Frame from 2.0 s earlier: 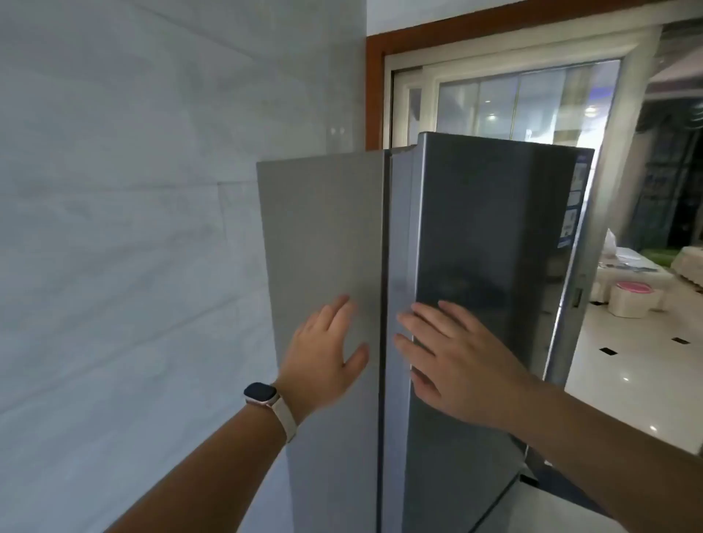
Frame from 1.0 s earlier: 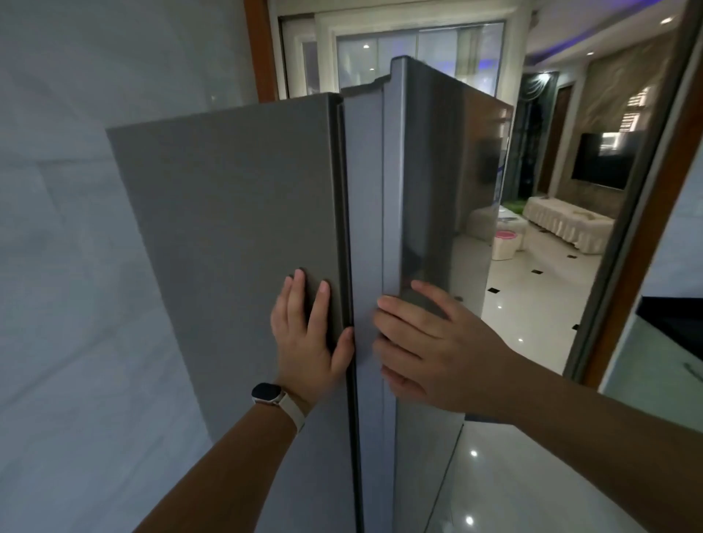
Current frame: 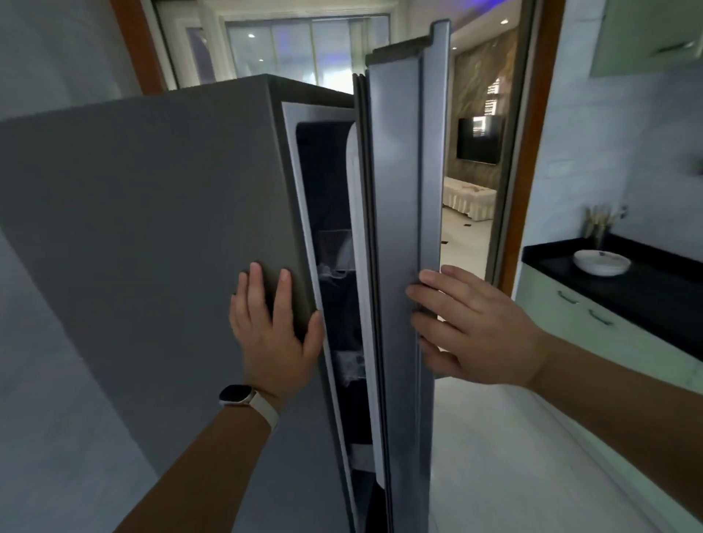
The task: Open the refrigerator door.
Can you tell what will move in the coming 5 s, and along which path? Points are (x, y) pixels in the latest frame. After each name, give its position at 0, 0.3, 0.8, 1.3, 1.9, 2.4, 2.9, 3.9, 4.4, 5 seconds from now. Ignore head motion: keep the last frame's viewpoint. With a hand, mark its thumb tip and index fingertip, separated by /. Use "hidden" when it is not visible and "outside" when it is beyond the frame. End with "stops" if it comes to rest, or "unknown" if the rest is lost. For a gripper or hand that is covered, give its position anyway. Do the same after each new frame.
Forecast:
gray refrigerator door: (401, 286) (423, 298) (450, 291) (512, 271) (570, 234) (555, 232) (522, 211) (500, 206) (501, 203) (513, 196)
left hand: (314, 303)/(280, 268) (333, 319)/(317, 274) (414, 295)/(408, 241) (536, 259)/(546, 209) (597, 236)/(609, 188) (569, 216)/(586, 178) (554, 202)/(567, 176) (543, 195)/(552, 170) (539, 193)/(545, 171) (559, 234)/(568, 213)
right hand: (421, 331)/(413, 308) (458, 336)/(451, 313) (513, 351)/(536, 299) (584, 331)/(618, 274) (627, 315)/(636, 273) (606, 314)/(604, 283) (601, 285)/(602, 267) (563, 256)/(561, 243) (559, 247)/(556, 232) (586, 258)/(589, 238)

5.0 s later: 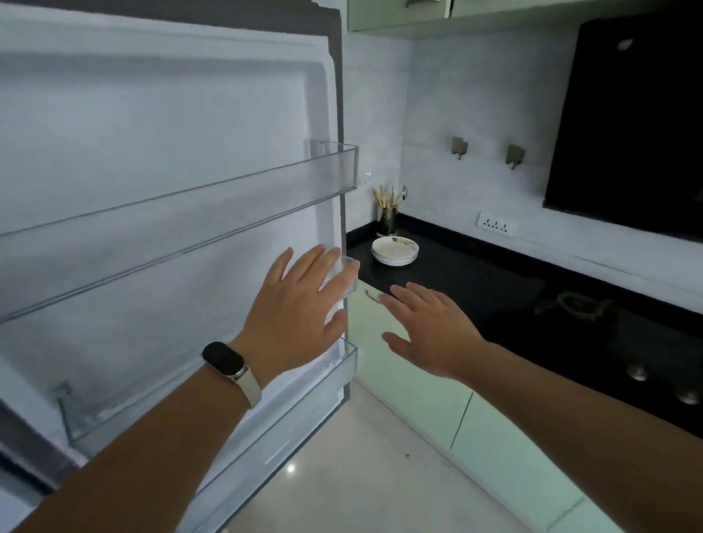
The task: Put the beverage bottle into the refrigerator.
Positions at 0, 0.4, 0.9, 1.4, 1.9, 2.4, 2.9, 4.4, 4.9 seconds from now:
left hand: (337, 308)/(345, 263) (401, 378)/(405, 340) (630, 476)/(610, 420) outside unknown
right hand: (384, 331)/(382, 290) (459, 376)/(463, 335) outside outside unknown

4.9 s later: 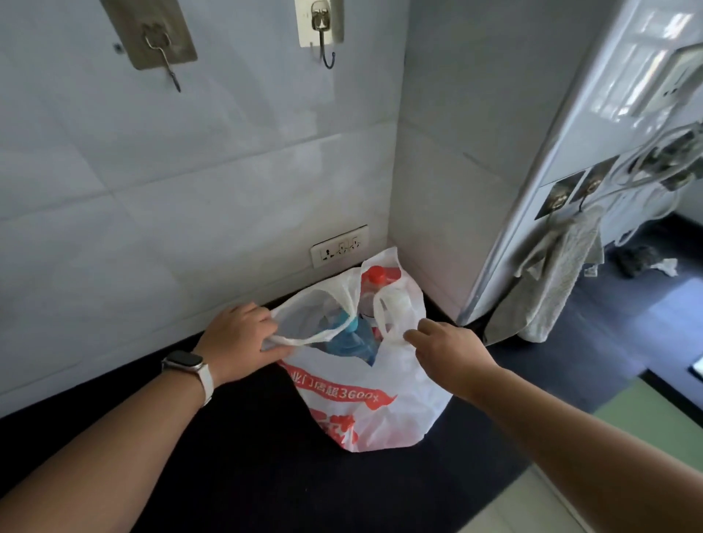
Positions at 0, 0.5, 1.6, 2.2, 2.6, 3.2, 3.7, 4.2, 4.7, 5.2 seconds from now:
blue beverage bottle: (351, 343) (351, 343) (351, 343) (351, 343) (351, 343) (351, 343) (350, 349) (351, 349) (360, 342) (338, 392)
clear water bottle with white cap: hidden (397, 327) (397, 327) (397, 327) (397, 327) (397, 327) (394, 328) (390, 324) (413, 315) (430, 342)
left hand: (291, 350)/(265, 344) (282, 355)/(270, 388) (337, 399)/(330, 362) (351, 409)/(350, 414) (352, 417)/(350, 398) (347, 373)/(324, 342) (361, 367)/(340, 326) (363, 370)/(344, 336) (377, 359)/(344, 325) (359, 398)/(321, 354)
right hand: (419, 348)/(407, 338) (425, 365)/(417, 356) (403, 313)/(408, 297) (436, 345)/(439, 348) (438, 381)/(431, 374) (408, 356)/(422, 314) (385, 348)/(398, 306) (377, 350)/(390, 307) (393, 335)/(414, 309) (409, 355)/(425, 322)

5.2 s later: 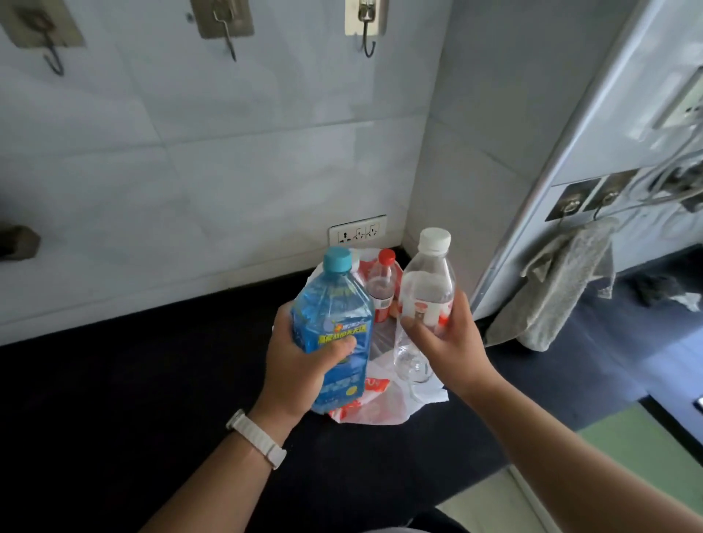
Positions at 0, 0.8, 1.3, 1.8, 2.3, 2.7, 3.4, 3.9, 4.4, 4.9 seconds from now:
blue beverage bottle: (333, 333) (349, 467) outside hidden hidden hidden hidden hidden hidden hidden
clear water bottle with white cap: (424, 308) (412, 394) outside hidden hidden hidden hidden hidden hidden hidden
left hand: (351, 343)/(323, 305) (374, 460)/(309, 435) outside unknown
right hand: (403, 322)/(423, 295) (394, 410)/(383, 371) outside unknown

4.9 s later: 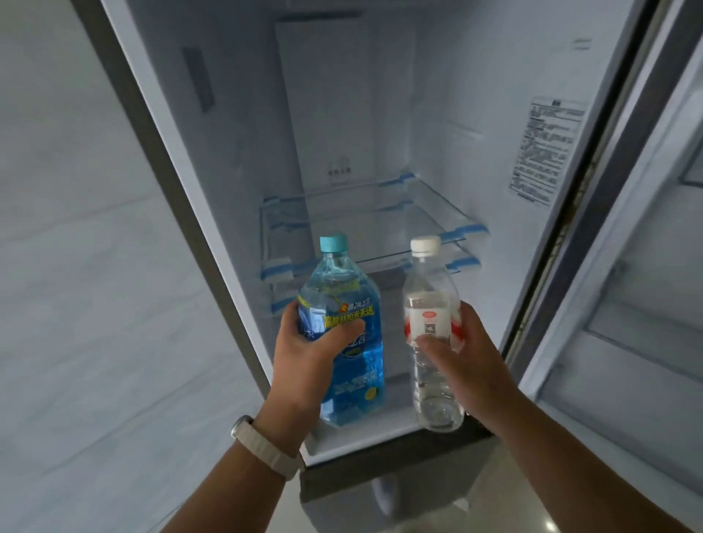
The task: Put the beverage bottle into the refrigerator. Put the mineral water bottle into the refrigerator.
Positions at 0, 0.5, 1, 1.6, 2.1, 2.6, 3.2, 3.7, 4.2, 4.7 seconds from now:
blue beverage bottle: (341, 333) (325, 204) (312, 193) (309, 169) (301, 161) (300, 159) (301, 165) (301, 165) (301, 165) hidden
clear water bottle with white cap: (433, 332) (408, 205) (373, 180) (351, 160) (341, 154) (341, 152) (342, 150) (342, 150) (342, 150) hidden
left hand: (361, 330)/(332, 302) (347, 192)/(312, 179) (333, 183)/(295, 168) (329, 168)/(300, 150) (319, 160)/(293, 143) (319, 161)/(294, 147) (333, 211)/(307, 204) (335, 276)/(317, 239) (193, 491)/(163, 430) unknown
right hand: (418, 340)/(427, 311) (394, 212)/(407, 187) (357, 191)/(377, 164) (336, 169)/(353, 152) (329, 163)/(344, 148) (333, 169)/(346, 148) (341, 206)/(344, 193) (345, 260)/(342, 240) (226, 481)/(228, 404) unknown

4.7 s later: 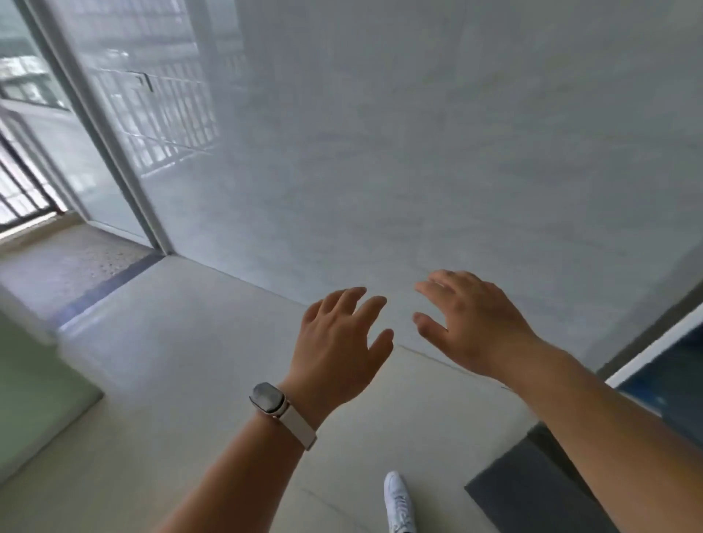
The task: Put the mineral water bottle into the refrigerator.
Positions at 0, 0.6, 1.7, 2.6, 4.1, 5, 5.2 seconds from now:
left hand: (390, 328)/(381, 292) (185, 308)/(163, 289) outside unknown
right hand: (418, 312)/(419, 288) (207, 290)/(200, 269) outside unknown

